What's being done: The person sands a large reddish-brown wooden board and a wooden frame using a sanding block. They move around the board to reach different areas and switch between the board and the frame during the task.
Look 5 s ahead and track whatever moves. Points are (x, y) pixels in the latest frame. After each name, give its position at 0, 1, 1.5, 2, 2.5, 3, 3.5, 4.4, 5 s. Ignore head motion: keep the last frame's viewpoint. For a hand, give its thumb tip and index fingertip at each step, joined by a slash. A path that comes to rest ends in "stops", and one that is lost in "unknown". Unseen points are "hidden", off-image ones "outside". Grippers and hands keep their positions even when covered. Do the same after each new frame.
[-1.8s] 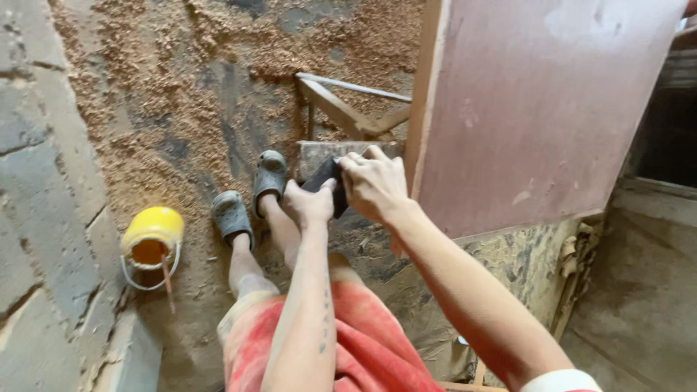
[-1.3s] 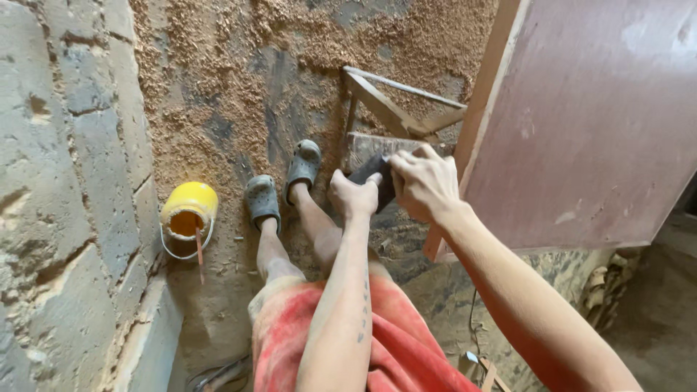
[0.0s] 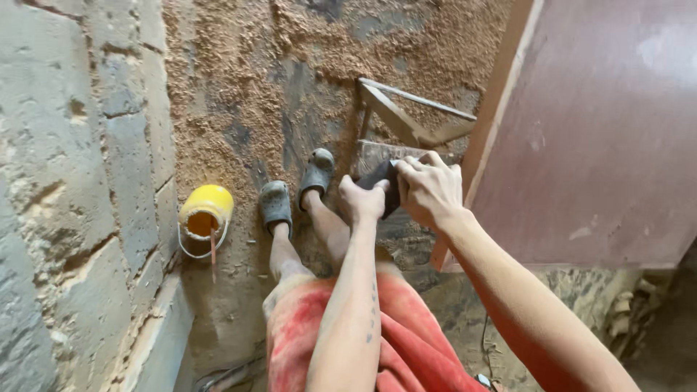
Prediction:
blue-gray metal scraper: (379, 183) (354, 177) (373, 114) outside (480, 14) (528, 146) (586, 154) (520, 106) (569, 131)
dark reddish-stained scraper: hidden (404, 218) (448, 109) (425, 117) (413, 145) (552, 194) (568, 199) (566, 182) (643, 214)
left hand: (386, 181)/(357, 178) (343, 160)/(336, 152) (386, 91)/(383, 77) outside outside (562, 115)/(555, 121) (650, 138)/(606, 149) (579, 33)/(555, 118) (635, 77)/(601, 114)
right hand: (403, 180)/(401, 169) (424, 207)/(412, 210) (473, 72)/(461, 85) (451, 92)/(439, 89) (423, 148)/(437, 148) (530, 204)/(574, 194) (590, 194)/(601, 178) (563, 189)/(572, 179) (637, 224)/(654, 213)

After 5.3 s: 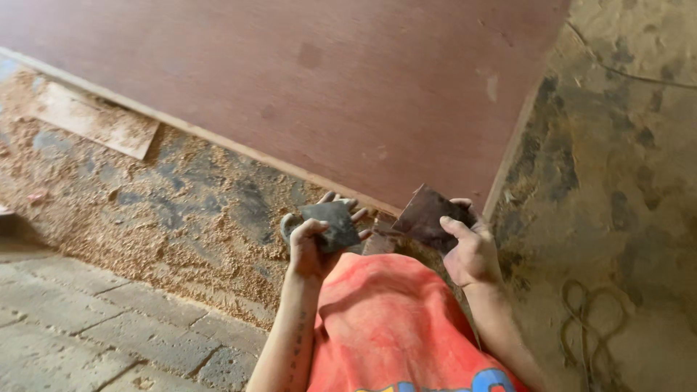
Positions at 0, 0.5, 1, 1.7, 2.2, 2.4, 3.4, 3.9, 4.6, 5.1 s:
blue-gray metal scraper: (330, 225) (394, 246) (357, 244) (351, 261) (349, 282) (342, 277) (553, 306) outside outside outside
dark reddish-stained scraper: (430, 219) (423, 252) (402, 274) (455, 262) (435, 289) (420, 304) (620, 361) hidden hidden outside
left hand: (326, 223)/(337, 187) (411, 259)/(419, 242) (363, 212)/(369, 216) (352, 251)/(354, 249) (344, 297)/(339, 280) (342, 272)/(342, 268) (571, 298)/(563, 290) outside outside outside
right hand: (444, 217)/(446, 203) (434, 240)/(436, 240) (409, 263)/(415, 262) (490, 258)/(471, 242) (441, 272)/(429, 270) (415, 292)/(409, 285) (629, 368)/(627, 358) outside/(696, 380) outside outside

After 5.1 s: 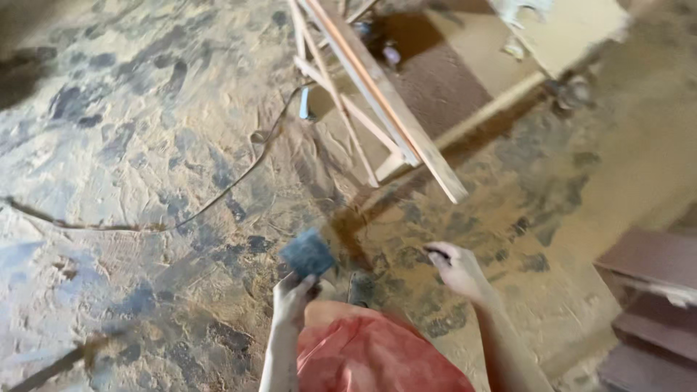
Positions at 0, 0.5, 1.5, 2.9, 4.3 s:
blue-gray metal scraper: (307, 255) (330, 82) (358, 55) stops
dark reddish-stained scraper: (438, 254) (410, 163) (358, 38) (351, 40) hidden
left hand: (313, 270)/(313, 263) (339, 89)/(335, 83) (355, 79)/(352, 79) (357, 74)/(355, 74) (356, 73)/(360, 81)
right hand: (434, 255)/(430, 249) (403, 165)/(401, 162) (359, 54)/(351, 49) (345, 53)/(338, 48) (337, 58)/(339, 54)

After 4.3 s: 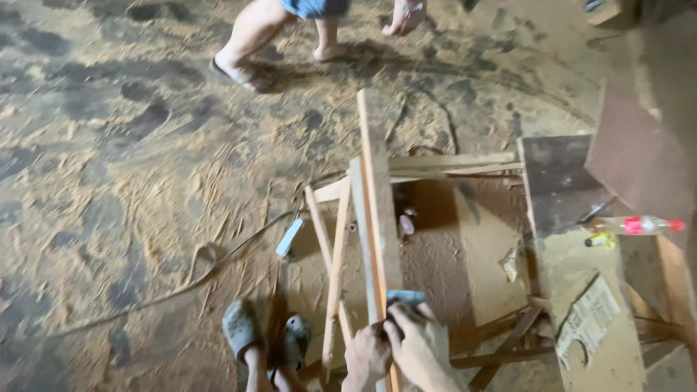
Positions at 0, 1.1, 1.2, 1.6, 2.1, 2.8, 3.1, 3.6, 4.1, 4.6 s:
blue-gray metal scraper: (404, 299) (405, 302) (405, 306) (407, 302) (394, 306) (403, 321) (397, 315) (399, 318) (413, 328) (415, 325)
dark reddish-stained scraper: hidden hidden hidden (410, 317) (415, 295) (422, 344) (425, 324) (425, 332) (424, 342) hidden
left hand: (396, 329)/(393, 329) (384, 308)/(394, 296) (381, 321)/(390, 305) (400, 325)/(392, 322) (392, 330)/(391, 329) (391, 334)/(381, 331) (391, 334)/(383, 329) (393, 337)/(389, 330) (411, 352)/(403, 355) (412, 358)/(402, 355)
right hand: (388, 323)/(391, 313) (390, 326)/(387, 309) (392, 333)/(389, 318) (397, 319)/(395, 308) (399, 305)/(396, 299) (415, 366)/(407, 347) (413, 334)/(408, 323) (415, 333)/(410, 320) (406, 345)/(402, 335) (408, 342)/(403, 332)

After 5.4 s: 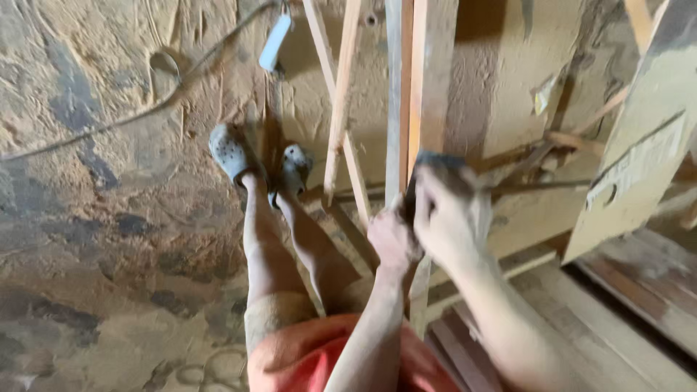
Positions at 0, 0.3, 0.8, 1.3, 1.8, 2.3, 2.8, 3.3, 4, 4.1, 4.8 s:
blue-gray metal scraper: (433, 167) (432, 166) (435, 172) (431, 172) (412, 182) (402, 189) (400, 190) (400, 195) (404, 199) (399, 200) (396, 225)
dark reddish-stained scraper: hidden hidden (454, 195) (450, 183) (448, 175) (449, 203) (457, 175) (442, 204) (447, 196) (444, 185) (411, 279)
left hand: (426, 203)/(413, 201) (425, 204)/(415, 197) (425, 205)/(414, 203) (422, 206)/(412, 203) (416, 208)/(405, 208) (402, 207)/(403, 211) (400, 209)/(396, 213) (401, 201)/(396, 184) (399, 207)/(401, 192) (397, 209)/(395, 193) (366, 249)/(375, 245)
right hand: (423, 190)/(423, 174) (424, 187)/(421, 173) (428, 191)/(424, 177) (426, 193)/(424, 180) (427, 184)/(424, 174) (425, 199)/(423, 193) (437, 192)/(433, 179) (433, 213)/(429, 198) (433, 203)/(428, 191) (436, 195)/(431, 182) (394, 268)/(398, 250)

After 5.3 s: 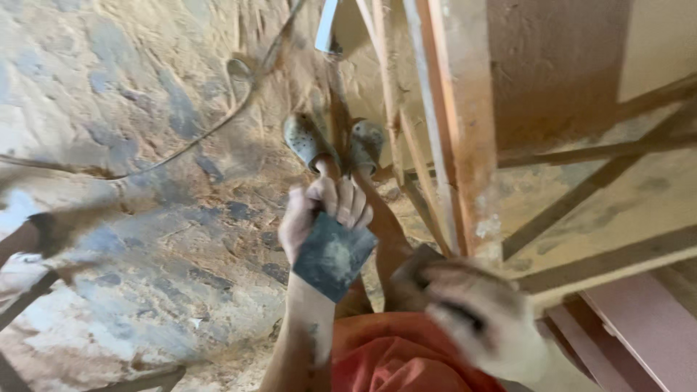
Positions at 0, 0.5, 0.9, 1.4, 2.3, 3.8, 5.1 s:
blue-gray metal scraper: (333, 256) (374, 257) (385, 301) (449, 150) (483, 128) (486, 140) (494, 143)
dark reddish-stained scraper: (433, 283) (432, 271) (446, 277) (514, 225) (520, 149) (525, 158) (533, 127)
left hand: (335, 204)/(329, 204) (373, 240)/(373, 172) (369, 270)/(371, 232) (400, 132)/(386, 126) (451, 143)/(445, 145) (460, 171)/(457, 164) (496, 155)/(478, 142)
right hand: (431, 311)/(432, 292) (445, 281)/(430, 260) (459, 287)/(446, 268) (512, 239)/(512, 210) (490, 198)/(486, 163) (491, 175)/(490, 155) (549, 164)/(512, 128)

